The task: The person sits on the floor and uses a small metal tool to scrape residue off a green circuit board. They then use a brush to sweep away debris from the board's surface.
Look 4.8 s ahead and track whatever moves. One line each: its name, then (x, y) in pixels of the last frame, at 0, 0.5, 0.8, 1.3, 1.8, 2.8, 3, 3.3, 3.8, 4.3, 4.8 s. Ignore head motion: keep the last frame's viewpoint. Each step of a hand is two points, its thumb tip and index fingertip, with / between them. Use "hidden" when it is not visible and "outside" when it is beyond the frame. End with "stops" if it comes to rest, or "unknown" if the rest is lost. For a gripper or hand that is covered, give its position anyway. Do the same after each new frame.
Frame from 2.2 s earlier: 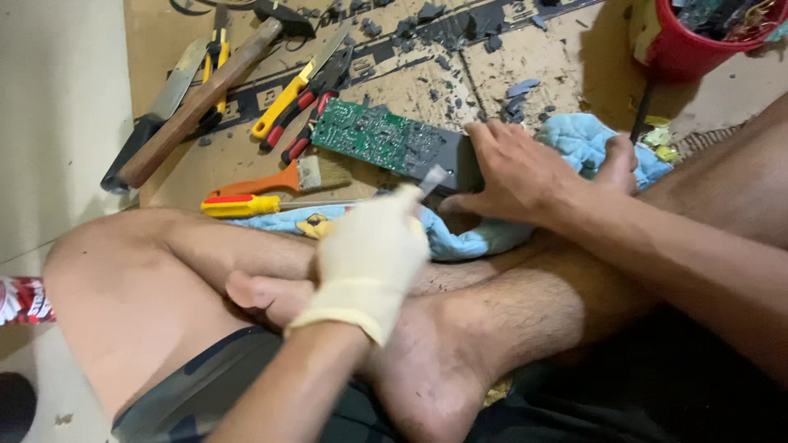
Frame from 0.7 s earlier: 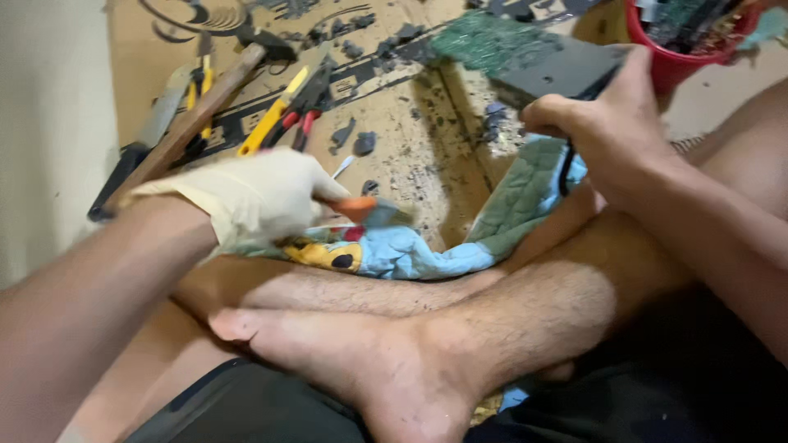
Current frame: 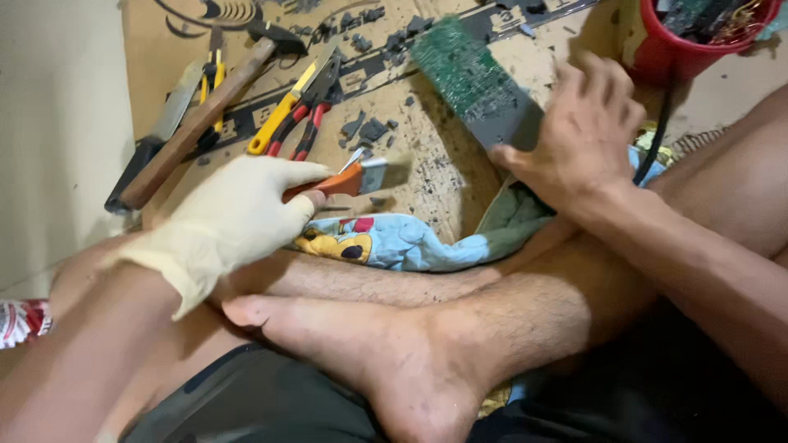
green circuit board with grey casing: (478, 89) (471, 76) (471, 76) (471, 76) outside (620, 3) outside outside outside (551, 38) (506, 64)
orange-handled paintbrush: (342, 182) (314, 192) (308, 184) (417, 167) (458, 86) outside (526, 4) outside outside (397, 89) (330, 121)
left hand: (318, 195)/(331, 174) (305, 213)/(312, 195) (281, 218)/(286, 184) (401, 168)/(409, 170) (433, 133)/(470, 122) (457, 28)/(475, 6) (507, 43)/(519, 35) (485, 23)/(502, 12) outside (380, 105)/(408, 106) (317, 137)/(339, 152)
right hand: (488, 149)/(559, 68) (401, 142)/(399, 139) (439, 119)/(436, 117) (480, 105)/(546, 63) (545, 63)/(596, 2) (571, 64)/(635, 44) (571, 63)/(632, 47) (567, 60)/(638, 44) (556, 66)/(623, 51) (517, 104)/(573, 77) (483, 140)/(541, 65)

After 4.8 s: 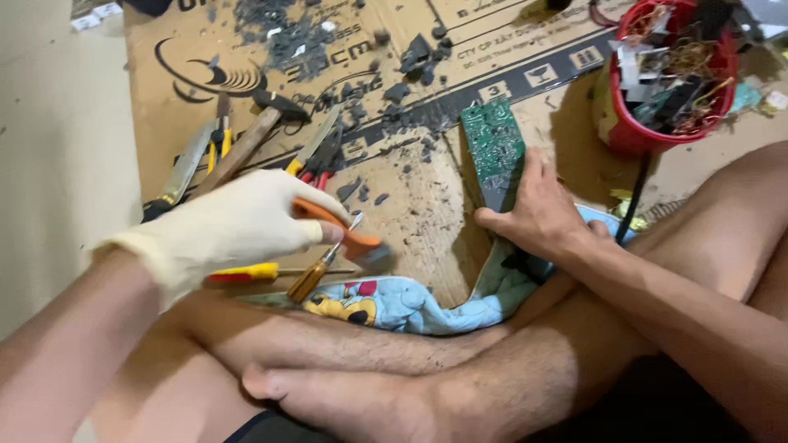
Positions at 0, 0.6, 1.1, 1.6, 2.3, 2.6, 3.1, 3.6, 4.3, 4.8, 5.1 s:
green circuit board with grey casing: (497, 156) (497, 159) (498, 157) (502, 144) (535, 118) (502, 121) (524, 103) (505, 122) (467, 153) (413, 198) (410, 205)
orange-handled paintbrush: (348, 239) (328, 141) (389, 157) (414, 119) (373, 157) (369, 103) (409, 86) (335, 127) (274, 71) (253, 195) (253, 195)
wooden-handled flat screwdriver: (320, 265) (320, 265) (320, 265) (320, 265) (320, 265) (320, 265) (320, 265) (320, 265) (320, 265) (341, 247) (338, 241)
left hand: (331, 232)/(349, 240) (320, 150)/(339, 143) (360, 153)/(374, 145) (406, 131)/(412, 122) (359, 146)/(369, 146) (371, 102)/(384, 98) (403, 94)/(407, 85) (322, 118)/(334, 117) (283, 98)/(272, 73) (344, 274)/(346, 256) (332, 293)/(340, 265)
right hand: (477, 214)/(528, 148) (473, 217)/(523, 153) (477, 213)/(525, 153) (474, 213)/(528, 147) (497, 189)/(555, 133) (482, 199)/(525, 131) (490, 192)/(542, 119) (485, 204)/(530, 130) (467, 232)/(498, 151) (450, 251)/(461, 174) (448, 255)/(482, 200)

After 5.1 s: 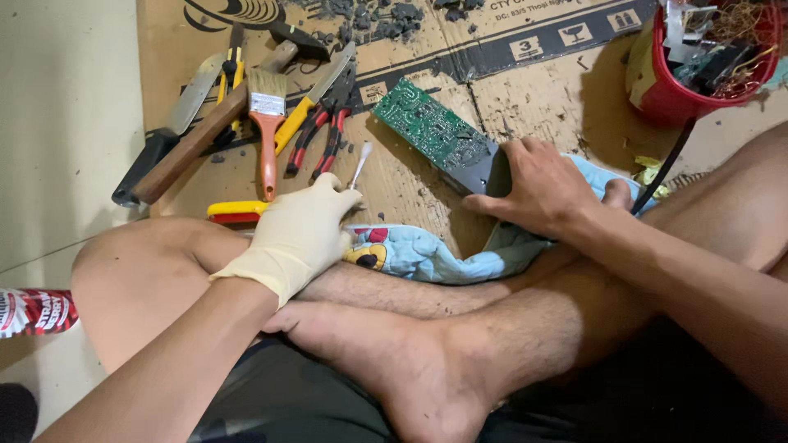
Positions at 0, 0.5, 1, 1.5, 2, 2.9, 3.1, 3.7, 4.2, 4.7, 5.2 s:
green circuit board with grey casing: (441, 138) (419, 143) (422, 141) (437, 149) (428, 149) (437, 176) (434, 175) (420, 169) (424, 163) (420, 155) (419, 149)
wooden-handled flat screwdriver: (353, 185) (329, 181) (317, 174) (329, 189) (424, 176) (438, 170) (435, 171) (448, 184) (441, 175) (449, 166) (453, 163)
left hand: (344, 236)/(353, 209) (343, 229)/(340, 220) (316, 211)/(305, 195) (304, 207)/(320, 199) (418, 183)/(432, 167) (403, 185)/(430, 177) (408, 182)/(430, 178) (445, 196)/(460, 189) (426, 187)/(445, 200) (454, 188)/(468, 191) (455, 176)/(462, 175)
right hand: (468, 205)/(506, 153) (447, 221)/(434, 163) (446, 191)/(446, 123) (481, 200)/(489, 123) (450, 201)/(484, 143) (469, 219)/(465, 149) (467, 215)/(465, 149) (464, 212)/(468, 147) (462, 212)/(466, 146) (453, 200)/(470, 141) (456, 196)/(475, 145)

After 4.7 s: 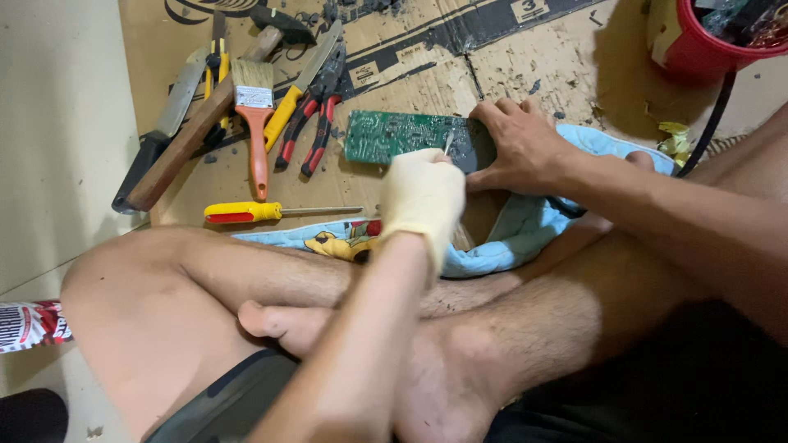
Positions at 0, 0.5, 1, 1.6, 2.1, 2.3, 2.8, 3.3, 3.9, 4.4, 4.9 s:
left hand: (452, 173)/(469, 174) (453, 159)/(462, 157) (431, 151)/(448, 156) (411, 176)/(423, 187) (418, 167)/(436, 182) (418, 179)/(429, 197) (424, 148)/(435, 163) (424, 171)/(434, 179) (438, 163)/(445, 165) (431, 154)/(438, 152) (458, 150)/(460, 142)
right hand: (456, 184)/(472, 119) (460, 179)/(479, 122) (462, 180)/(475, 120) (465, 197)/(470, 126) (464, 195)/(469, 128) (456, 184)/(471, 121) (457, 187)/(474, 121) (456, 192)/(471, 125) (453, 185)/(471, 122) (462, 198)/(467, 127) (461, 199)/(469, 124)

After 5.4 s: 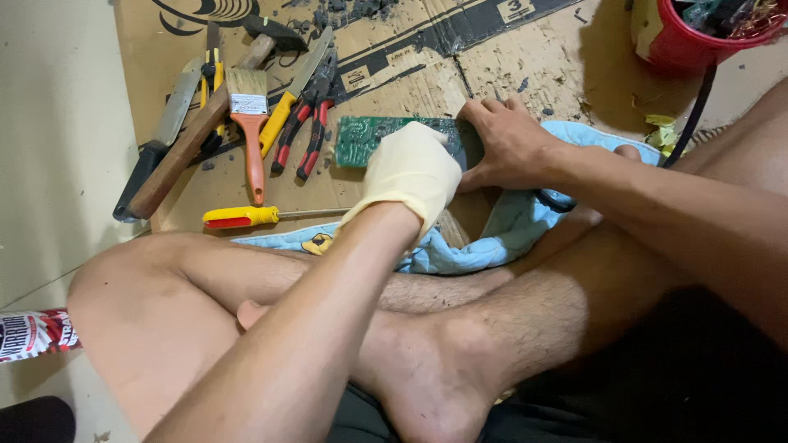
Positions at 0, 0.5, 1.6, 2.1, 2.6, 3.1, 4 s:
wooden-handled flat screwdriver: (447, 141) (453, 142) (457, 132) (448, 136) (439, 140) (430, 144) (454, 126)
left hand: (441, 155)/(449, 144) (449, 151)/(457, 140) (452, 144)/(462, 133) (460, 132)/(468, 128) (447, 139)/(460, 136) (424, 156)/(435, 147) (450, 149)/(454, 128)
right hand: (445, 191)/(460, 121) (458, 187)/(481, 123) (470, 189)/(484, 128) (464, 183)/(482, 125) (471, 174)/(489, 129) (452, 123)/(464, 120) (465, 173)/(498, 134)

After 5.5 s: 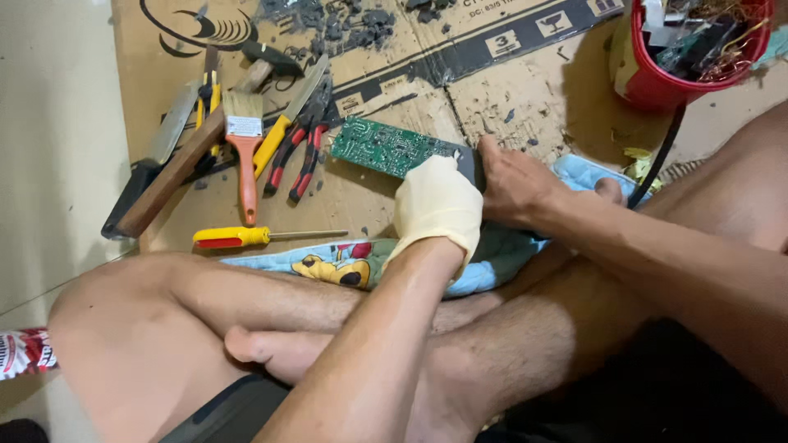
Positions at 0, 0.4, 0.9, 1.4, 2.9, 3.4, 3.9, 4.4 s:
green circuit board with grey casing: (406, 151) (405, 149) (405, 156) (404, 155) (408, 135) (405, 147) stops
wooden-handled flat screwdriver: (454, 158) (440, 153) (430, 174) (438, 164) (436, 135) (436, 145) (435, 155) (435, 166)
left hand: (454, 172)/(460, 170) (440, 164)/(450, 164) (428, 194)/(436, 198) (431, 188)/(443, 175) (430, 152)/(438, 147) (435, 176)/(453, 166) (445, 166)/(459, 163) (430, 183)/(442, 174)
right hand: (459, 209)/(485, 164) (443, 201)/(489, 168) (450, 145)/(459, 156) (444, 167)/(475, 156) (455, 162)/(486, 155) (448, 160)/(473, 153) (447, 199)/(474, 155) (436, 204)/(477, 158)

